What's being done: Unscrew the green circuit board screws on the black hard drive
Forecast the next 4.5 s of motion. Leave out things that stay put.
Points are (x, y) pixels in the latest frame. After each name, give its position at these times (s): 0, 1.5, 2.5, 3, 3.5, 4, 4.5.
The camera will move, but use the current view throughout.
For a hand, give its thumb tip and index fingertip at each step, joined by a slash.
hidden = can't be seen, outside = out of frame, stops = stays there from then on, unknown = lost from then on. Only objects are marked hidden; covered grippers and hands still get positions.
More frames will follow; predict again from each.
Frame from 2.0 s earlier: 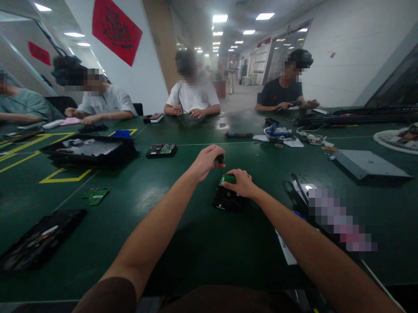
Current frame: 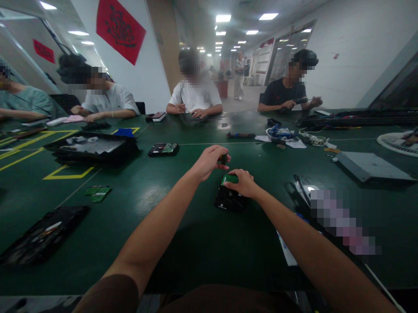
black and yellow screwdriver: (223, 162) (222, 160) (219, 158) (218, 158) stops
left hand: (227, 150)/(229, 152) (227, 150)/(230, 153) (223, 148)/(225, 151) (222, 147)/(223, 149) (220, 147)/(224, 151) (219, 145)/(220, 148) (217, 146)/(221, 147)

